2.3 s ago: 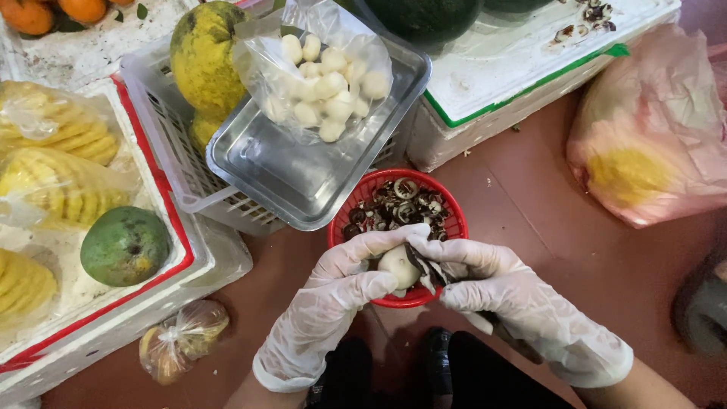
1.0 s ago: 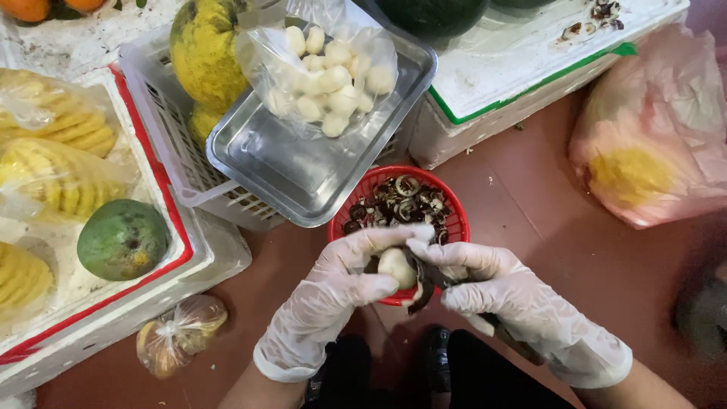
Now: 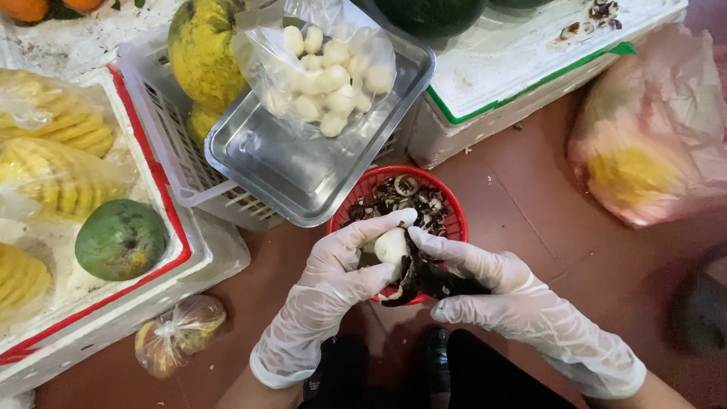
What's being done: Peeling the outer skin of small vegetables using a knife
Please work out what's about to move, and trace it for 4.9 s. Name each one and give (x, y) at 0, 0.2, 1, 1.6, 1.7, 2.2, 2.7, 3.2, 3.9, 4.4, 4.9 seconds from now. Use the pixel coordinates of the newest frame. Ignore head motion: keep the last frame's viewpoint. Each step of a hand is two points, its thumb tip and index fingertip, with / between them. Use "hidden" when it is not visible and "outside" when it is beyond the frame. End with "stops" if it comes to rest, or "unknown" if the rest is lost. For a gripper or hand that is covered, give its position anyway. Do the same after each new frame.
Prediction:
white peeled water chestnut: (392, 248) (394, 249) (399, 259) (382, 237) (387, 240) (400, 250) (395, 244) (396, 245) (393, 253) stops
dark-bladed knife: (468, 291) (468, 290) (481, 304) (465, 294) (461, 292) (473, 294) (463, 291) (490, 280) (463, 292) (462, 289) (468, 288)
left hand: (397, 268)/(409, 215) (396, 269)/(412, 216) (394, 283)/(419, 220) (386, 259)/(387, 206) (390, 261)/(395, 208) (401, 273)/(409, 215) (406, 268)/(404, 209) (406, 273)/(401, 208) (392, 273)/(400, 213) (390, 273)/(395, 213) (394, 263)/(397, 208)
right hand: (438, 315)/(417, 239) (442, 313)/(421, 241) (452, 296)/(423, 249) (436, 294)/(420, 216) (424, 301)/(415, 220) (434, 283)/(412, 226) (425, 309)/(411, 223) (462, 256)/(442, 199) (436, 311)/(411, 248) (432, 305)/(407, 252) (433, 292)/(406, 243)

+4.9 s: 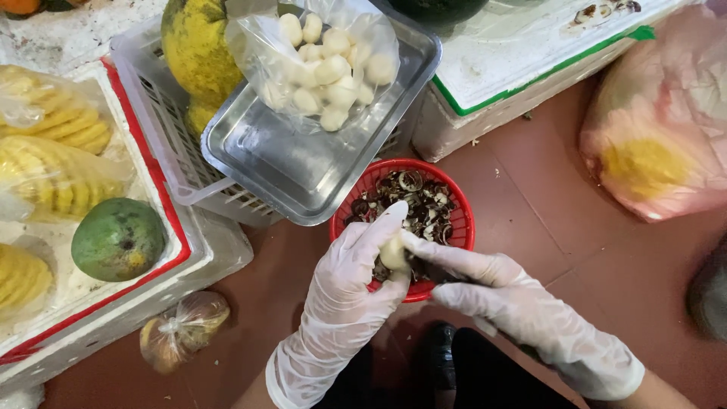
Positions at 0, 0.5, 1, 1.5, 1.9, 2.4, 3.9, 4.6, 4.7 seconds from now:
white peeled water chestnut: (393, 252) (403, 259) (400, 269) (400, 246) (400, 247) (411, 252) (408, 244) stops
dark-bladed knife: (473, 291) (500, 303) (511, 284) (470, 292) (468, 285) (482, 297) (475, 282) (477, 302) (477, 302)
left hand: (395, 264)/(398, 208) (406, 276)/(416, 218) (394, 283)/(424, 216) (402, 265)/(408, 208) (409, 263)/(410, 210) (405, 273)/(410, 218) (414, 273)/(415, 222) (416, 268)/(409, 206) (416, 271)/(406, 211)
right hand: (436, 296)/(408, 243) (466, 287)/(437, 202) (494, 231)/(463, 184) (436, 304)/(417, 230) (435, 300)/(418, 232) (467, 275)/(439, 242) (439, 300)/(423, 241) (453, 295)/(426, 242) (458, 293)/(425, 241)

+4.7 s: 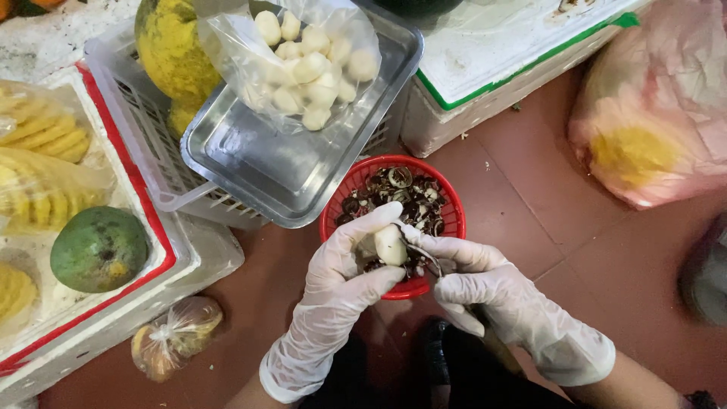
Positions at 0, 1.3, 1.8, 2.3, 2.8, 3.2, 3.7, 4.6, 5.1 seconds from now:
dark-bladed knife: (466, 301) (454, 288) (453, 282) (464, 301) (454, 286) (459, 294) (453, 289) stops
left hand: (402, 273)/(391, 212) (395, 261)/(391, 205) (401, 272)/(397, 215) (399, 268)/(394, 209) (399, 263)/(392, 211) (398, 271)/(394, 217) (395, 252)/(394, 218) (397, 260)/(388, 218) (400, 267)/(390, 221)
right hand: (446, 293)/(413, 240) (425, 298)/(405, 217) (415, 296)/(401, 236) (438, 292)/(408, 242) (420, 300)/(400, 226) (424, 295)/(402, 234) (419, 304)/(402, 232) (419, 305)/(404, 228) (420, 305)/(405, 238)

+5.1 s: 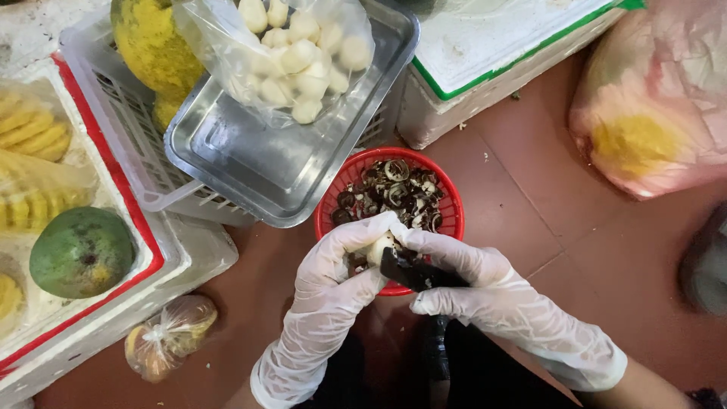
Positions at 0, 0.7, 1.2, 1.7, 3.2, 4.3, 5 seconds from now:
dark-bladed knife: (450, 289) (456, 281) (455, 282) (464, 296) (454, 296) (451, 284) (470, 299)
left hand: (395, 268)/(385, 220) (398, 264)/(392, 212) (400, 268)/(390, 214) (397, 271)/(394, 211) (394, 268)/(383, 219) (373, 249)/(381, 232) (389, 249)/(393, 218)
right hand: (418, 308)/(401, 236) (423, 301)/(403, 232) (420, 303)/(405, 229) (431, 301)/(403, 229) (418, 298)/(395, 239) (414, 305)/(397, 232) (440, 286)/(408, 239)

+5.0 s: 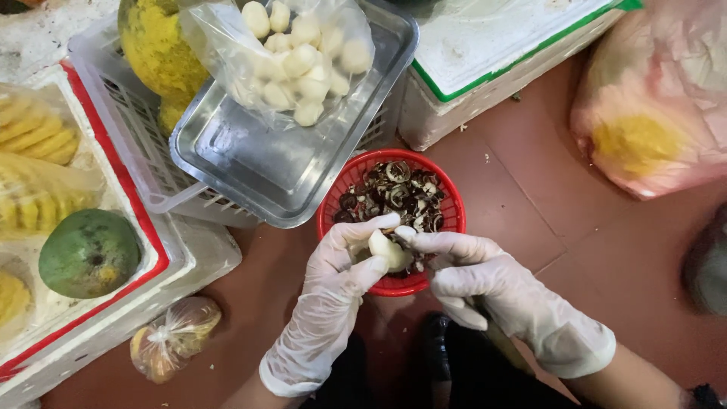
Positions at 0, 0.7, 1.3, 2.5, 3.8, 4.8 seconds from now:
white peeled water chestnut: (385, 248) (378, 243) (378, 244) (381, 242) (385, 247) (395, 261)
dark-bladed knife: (468, 298) (454, 290) (451, 287) (456, 288) (459, 290) (473, 299)
left hand: (388, 249)/(392, 219) (370, 244)/(386, 219) (367, 248)/(382, 222) (378, 253)/(390, 218) (380, 263)/(387, 235) (387, 272)/(396, 240)
right hand: (438, 286)/(407, 240) (424, 308)/(403, 242) (422, 303)/(400, 240) (422, 305)/(398, 223) (430, 303)/(408, 249) (463, 283)/(425, 255)

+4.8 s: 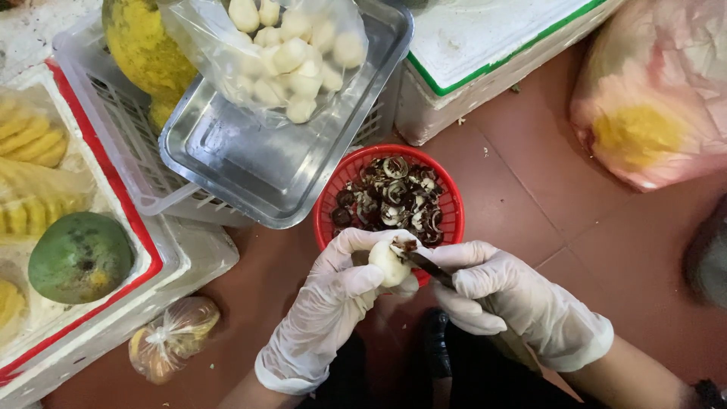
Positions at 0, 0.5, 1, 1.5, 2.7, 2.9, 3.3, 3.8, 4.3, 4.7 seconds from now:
white peeled water chestnut: (390, 261) (385, 248) (384, 244) (382, 244) (386, 244) (386, 249) (384, 253) (387, 255) (389, 250) (380, 249)
dark-bladed knife: (470, 299) (489, 283) (452, 294) (446, 296) (458, 304) (457, 303) (455, 300) (460, 306) (491, 307) (459, 302)
left hand: (381, 273)/(391, 240) (377, 266)/(387, 209) (386, 252)/(392, 213) (395, 264)/(380, 224) (389, 263)/(387, 212) (389, 269)/(385, 218) (396, 274)/(380, 223) (397, 280)/(382, 233) (382, 271)/(389, 215) (364, 256)/(385, 215)
right hand: (460, 283)/(421, 254) (467, 244)/(433, 188) (419, 302)/(400, 227) (413, 302)/(396, 233) (428, 311)/(404, 222) (423, 314)/(399, 232) (422, 311)/(396, 237) (423, 306)/(396, 234) (458, 271)/(420, 213) (426, 310)/(403, 234)

